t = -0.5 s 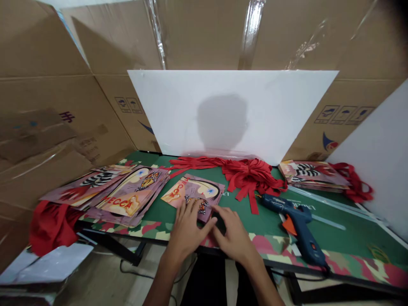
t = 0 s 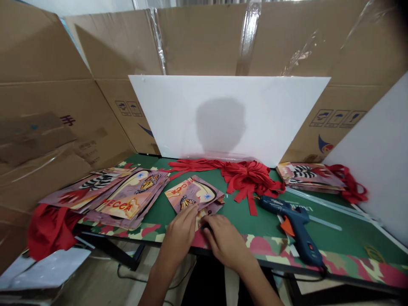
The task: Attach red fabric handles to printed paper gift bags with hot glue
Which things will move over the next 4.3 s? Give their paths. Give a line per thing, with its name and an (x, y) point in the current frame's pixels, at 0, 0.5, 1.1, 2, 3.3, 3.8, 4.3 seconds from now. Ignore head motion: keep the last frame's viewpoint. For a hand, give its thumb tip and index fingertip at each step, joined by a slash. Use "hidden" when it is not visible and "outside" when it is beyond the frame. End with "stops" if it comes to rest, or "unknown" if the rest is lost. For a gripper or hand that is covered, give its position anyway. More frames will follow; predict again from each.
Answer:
butterfly and zebra print paper gift bag: (194, 198) (209, 211) (212, 213) (210, 214) (215, 220) stops
bunch of flat butterfly print paper bags: (131, 196) (131, 196) (159, 195) (142, 192) hidden (118, 230) (127, 196)
left hand: (192, 217)/(202, 207) (177, 231)/(178, 224) (156, 223)/(164, 209) (147, 211)/(148, 201) unknown
right hand: (207, 230)/(200, 227) (198, 227)/(197, 216) (205, 227)/(199, 214) (206, 228)/(198, 213) (210, 268)/(200, 271) (150, 214)/(152, 206) (140, 191)/(144, 193)

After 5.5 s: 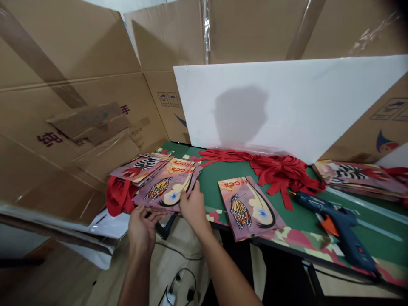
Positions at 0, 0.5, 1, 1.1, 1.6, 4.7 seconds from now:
butterfly and zebra print paper gift bag: (250, 207) (250, 207) (250, 207) (250, 207) (247, 200) (243, 197)
bunch of flat butterfly print paper bags: (169, 186) (175, 176) stops
left hand: (149, 206)/(146, 206) (160, 194)/(154, 190) (158, 194)/(151, 188) (155, 196)/(147, 190) (243, 229)/(247, 218) (250, 207)/(247, 194)
right hand: (184, 193)/(192, 181) (184, 195)/(182, 187) (177, 195)/(180, 187) (180, 196)/(180, 187) (264, 246)/(254, 236) unknown

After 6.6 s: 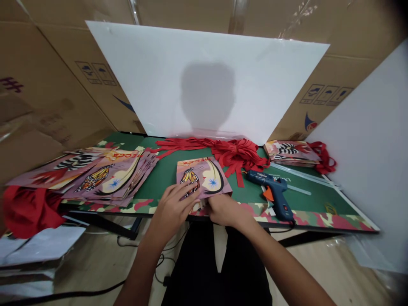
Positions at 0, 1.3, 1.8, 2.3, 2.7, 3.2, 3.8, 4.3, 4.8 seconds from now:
butterfly and zebra print paper gift bag: (202, 178) (201, 182) (202, 182) (202, 180) (202, 179) (203, 178) (197, 189) (194, 188) (190, 186)
left hand: (195, 199)/(204, 190) (195, 198)/(201, 188) (200, 219)/(207, 213) (200, 214)/(203, 212) (198, 208)/(205, 203) (191, 185)/(203, 185) (179, 201)/(195, 197) unknown
right hand: (210, 207)/(197, 195) (212, 234)/(203, 213) (217, 227)/(207, 211) (219, 229)/(209, 210) (218, 225)/(209, 207) (218, 218)/(209, 200) (221, 236)/(208, 227) unknown

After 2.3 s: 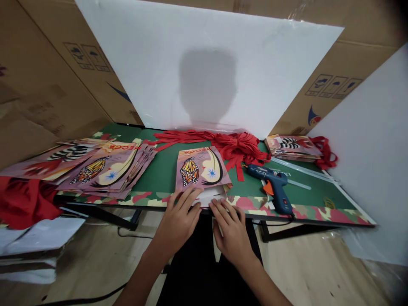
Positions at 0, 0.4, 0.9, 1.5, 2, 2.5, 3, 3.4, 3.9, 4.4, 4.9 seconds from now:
butterfly and zebra print paper gift bag: (201, 173) (201, 173) (203, 171) (197, 182) (193, 181) (190, 179) (192, 172) (187, 177) (170, 185) (163, 196) (177, 189)
red fabric handle strap: hidden hidden hidden hidden hidden hidden hidden hidden (229, 163) (214, 164) (242, 161)
left hand: (199, 207)/(202, 206) (198, 201)/(205, 196) (191, 178)/(203, 178) (178, 194)/(195, 189) unknown
right hand: (218, 222)/(208, 203) (218, 218)/(208, 201) (218, 211)/(209, 193) (220, 229)/(207, 221) unknown

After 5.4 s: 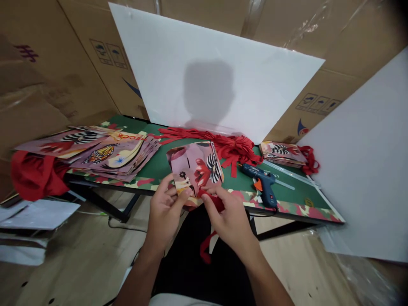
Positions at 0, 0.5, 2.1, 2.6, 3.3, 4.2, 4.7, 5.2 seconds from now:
butterfly and zebra print paper gift bag: (194, 170) (190, 171) (182, 166) (180, 172) (178, 173) (183, 173) stops
red fabric handle strap: (210, 229) (214, 215) (259, 205) (196, 214) (199, 216) (208, 214) (210, 214) (211, 210)
left hand: (195, 188)/(181, 175) (194, 188)/(183, 177) (181, 188)/(175, 176) (187, 189)/(171, 171) (187, 189)/(172, 170) (200, 195)/(183, 173) (196, 195)/(184, 175) (196, 197)/(186, 177)

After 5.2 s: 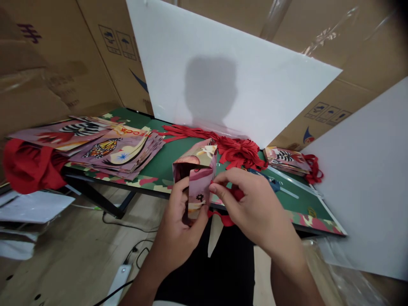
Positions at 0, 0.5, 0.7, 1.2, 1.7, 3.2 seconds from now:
butterfly and zebra print paper gift bag: (196, 177) (197, 176) (196, 176) (200, 171) (186, 154) (188, 146)
red fabric handle strap: (225, 220) (226, 221) (225, 217) (222, 225) (206, 198) (197, 188)
left hand: (207, 204)/(198, 181) (208, 204)/(199, 180) (207, 203)/(200, 178) (202, 203)/(203, 171) (196, 171)/(211, 155) (181, 181)/(185, 172)
right hand: (214, 186)/(213, 193) (214, 182)/(215, 190) (208, 181)/(218, 185) (223, 187)/(225, 185) (207, 162)/(217, 164) (202, 168)/(197, 160)

